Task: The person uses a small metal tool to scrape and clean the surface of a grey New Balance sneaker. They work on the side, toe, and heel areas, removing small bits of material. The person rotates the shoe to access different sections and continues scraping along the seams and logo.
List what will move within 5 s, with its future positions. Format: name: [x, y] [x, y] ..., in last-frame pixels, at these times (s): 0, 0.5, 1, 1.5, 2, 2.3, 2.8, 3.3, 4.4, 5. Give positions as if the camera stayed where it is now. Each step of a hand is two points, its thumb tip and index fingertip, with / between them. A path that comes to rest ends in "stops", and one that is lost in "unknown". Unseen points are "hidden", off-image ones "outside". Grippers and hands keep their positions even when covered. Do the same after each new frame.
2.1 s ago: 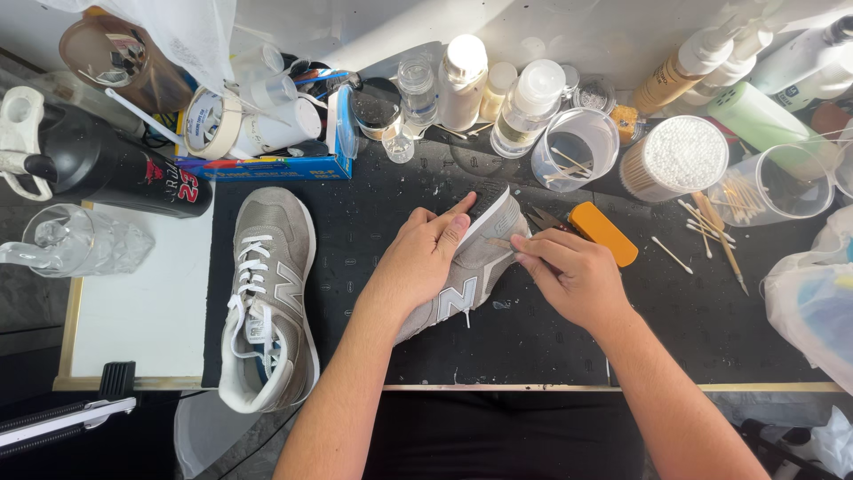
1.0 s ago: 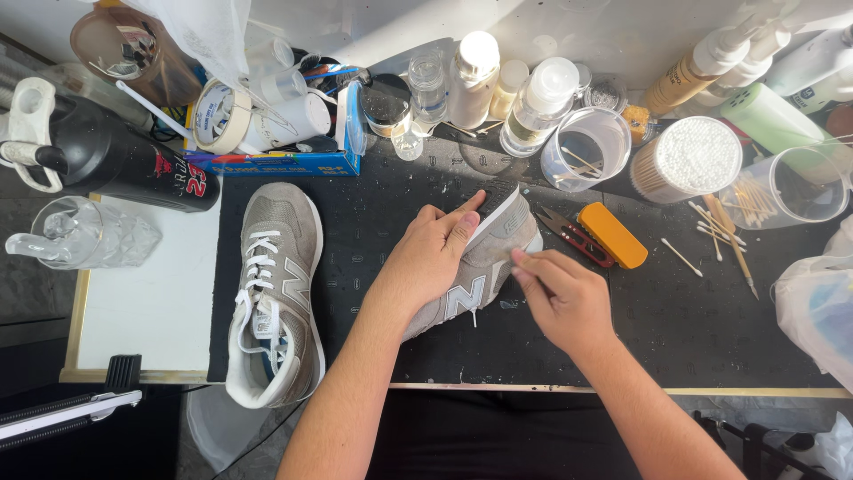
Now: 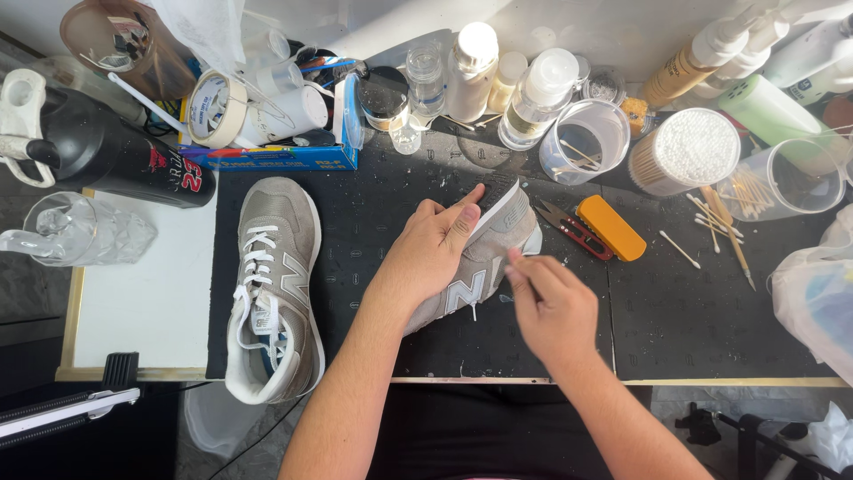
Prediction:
grey New Balance sneaker: [464, 265] [463, 268] [462, 264] [454, 264] [446, 246] [445, 246] stops
grey utility knife with red end: [532, 285] [534, 286] [579, 281] [555, 282] [537, 248] [534, 249] [529, 250] [529, 255] [521, 285] [511, 291]
left hand: [475, 205]/[480, 189] [476, 208]/[481, 193] [482, 234]/[475, 191] [450, 284]/[459, 213] [458, 253]/[453, 211] [449, 245]/[451, 211] [444, 240]/[452, 209] stops
right hand: [509, 267]/[511, 261] [512, 270]/[515, 264] [572, 271]/[572, 251] [542, 283]/[536, 262] [526, 248]/[520, 225] [515, 263]/[505, 238] [518, 250]/[512, 225] [517, 249]/[510, 227] [498, 282]/[492, 256] [488, 284]/[483, 261]

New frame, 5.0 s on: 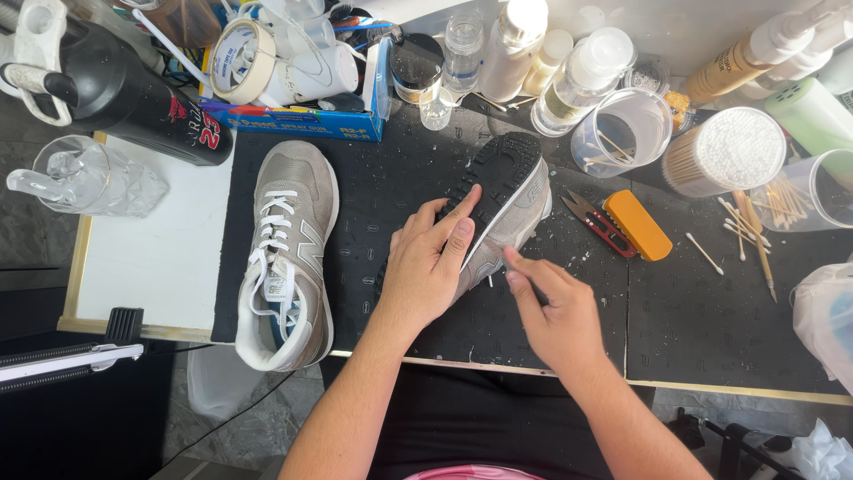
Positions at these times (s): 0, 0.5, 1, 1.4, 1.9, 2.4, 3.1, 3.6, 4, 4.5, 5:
grey utility knife with red end: [534, 285] [535, 286] [534, 285] [520, 301] [521, 296] [520, 297] [522, 291] [531, 298] [590, 309] [590, 300] [580, 301]
left hand: [470, 222]/[479, 194] [469, 221]/[478, 192] [468, 219]/[477, 192] [466, 219]/[477, 191] [464, 217]/[475, 191] [466, 216]/[477, 191] [464, 218]/[475, 193] [487, 249]/[474, 188] [476, 216]/[452, 167] [496, 267]/[486, 177] [519, 257]/[498, 174]
right hand: [512, 276]/[507, 252] [512, 275]/[508, 255] [509, 275]/[508, 257] [496, 291]/[493, 272] [498, 289]/[496, 266] [495, 288]/[493, 265] [509, 278]/[502, 262] [512, 295]/[508, 271] [592, 297]/[592, 275] [596, 291]/[596, 268] [585, 290]/[578, 271]

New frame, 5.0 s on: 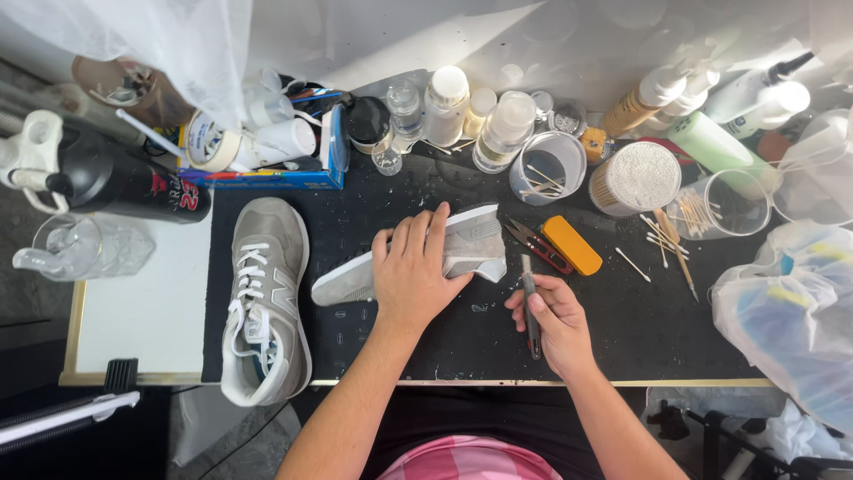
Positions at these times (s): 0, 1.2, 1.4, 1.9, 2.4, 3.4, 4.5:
grey utility knife with red end: [530, 307] [520, 272] [524, 267] [524, 269] [524, 269] [518, 270] [501, 278]
left hand: [470, 272]/[442, 204] [467, 279]/[451, 206] [469, 279]/[451, 207] [470, 280]/[451, 204] [469, 278]/[451, 203] [454, 252]/[449, 192] [435, 226]/[436, 198]
right hand: [534, 297]/[527, 280] [496, 267]/[508, 260] [500, 261]/[512, 255] [499, 262]/[509, 256] [499, 261]/[512, 256] [514, 272]/[512, 255] [484, 269]/[483, 253]

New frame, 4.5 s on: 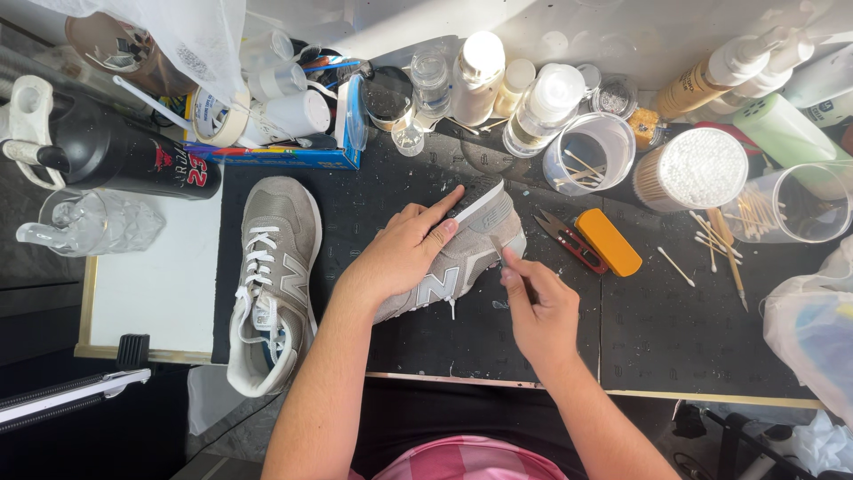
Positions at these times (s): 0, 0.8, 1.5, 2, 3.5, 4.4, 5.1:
grey New Balance sneaker: [444, 259] [445, 260] [479, 273] [477, 241] [472, 247] [475, 257] [466, 264]
grey utility knife with red end: [525, 283] [528, 283] [564, 317] [605, 300] [610, 277] [595, 284] [593, 280]
left hand: [454, 223]/[458, 189] [454, 224]/[459, 190] [435, 216]/[464, 221] [470, 275]/[398, 240] [599, 385]/[584, 308] [465, 292]/[476, 260] [472, 294]/[445, 238]
right hand: [507, 272]/[507, 253] [508, 269]/[510, 251] [564, 291]/[557, 301] [578, 289]/[607, 281] [581, 277]/[604, 271] [573, 272]/[599, 264] [568, 279]/[590, 261]

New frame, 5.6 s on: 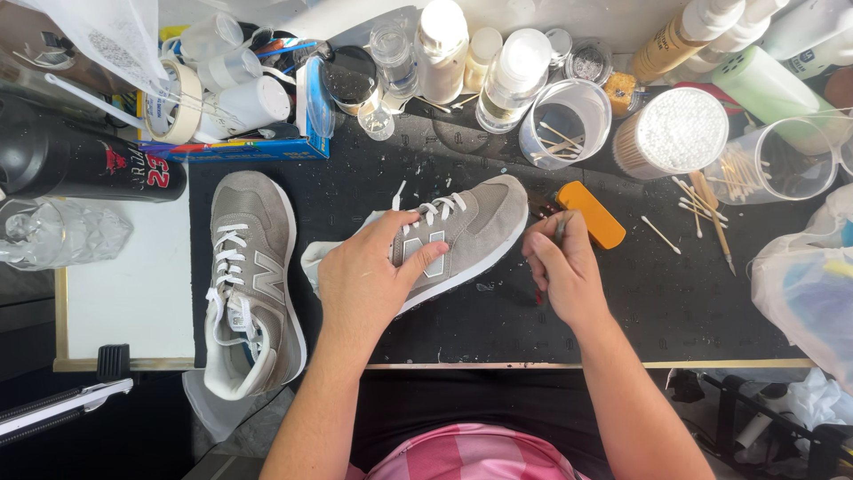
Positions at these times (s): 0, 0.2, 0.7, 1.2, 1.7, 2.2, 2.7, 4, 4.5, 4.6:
grey New Balance sneaker: [424, 249] [417, 248] [419, 261] [419, 261] [419, 260] [419, 259] [418, 259] [418, 266] stops
grey utility knife with red end: [552, 253] [532, 252] [557, 238] [558, 263] [556, 265] [551, 269] [548, 273] [537, 270] stops
left hand: [446, 252]/[414, 224] [437, 247]/[439, 196] [498, 281]/[484, 197] [494, 285]/[481, 201] [493, 285]/[479, 201] [493, 284]/[477, 201] [495, 288]/[478, 203] [505, 260]/[486, 219] [505, 259]/[491, 224] [505, 258]/[491, 226]
right hand: [538, 236]/[547, 238] [540, 247]/[540, 239] [545, 234]/[548, 215] [534, 246]/[536, 235] [531, 246]/[536, 242] [528, 253]/[531, 243] [526, 257]/[532, 249] [516, 263]/[518, 245] [515, 267]/[517, 251] [517, 264]/[519, 252]

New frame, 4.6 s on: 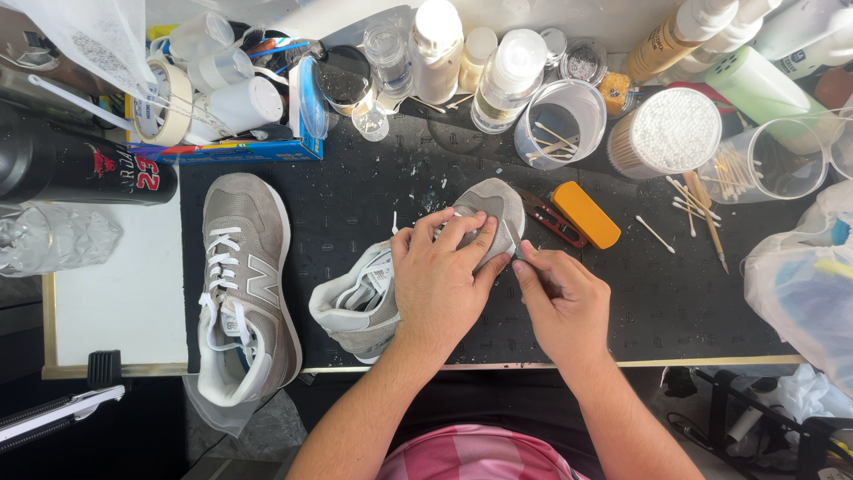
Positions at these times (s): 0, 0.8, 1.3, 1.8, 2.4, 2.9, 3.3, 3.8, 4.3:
left hand: [505, 260]/[491, 226] [506, 263]/[492, 225] [507, 262]/[493, 224] [507, 262]/[490, 222] [501, 263]/[479, 213] [499, 287]/[477, 204] [498, 288]/[481, 205] [498, 289]/[481, 207] [506, 290]/[475, 196]
right hand: [518, 265]/[520, 253] [516, 270]/[518, 255] [517, 273]/[516, 258] [518, 271]/[516, 254] [513, 267]/[514, 249] [511, 274]/[511, 258] [516, 266]/[517, 253] [514, 277]/[517, 267] [510, 284]/[511, 271]

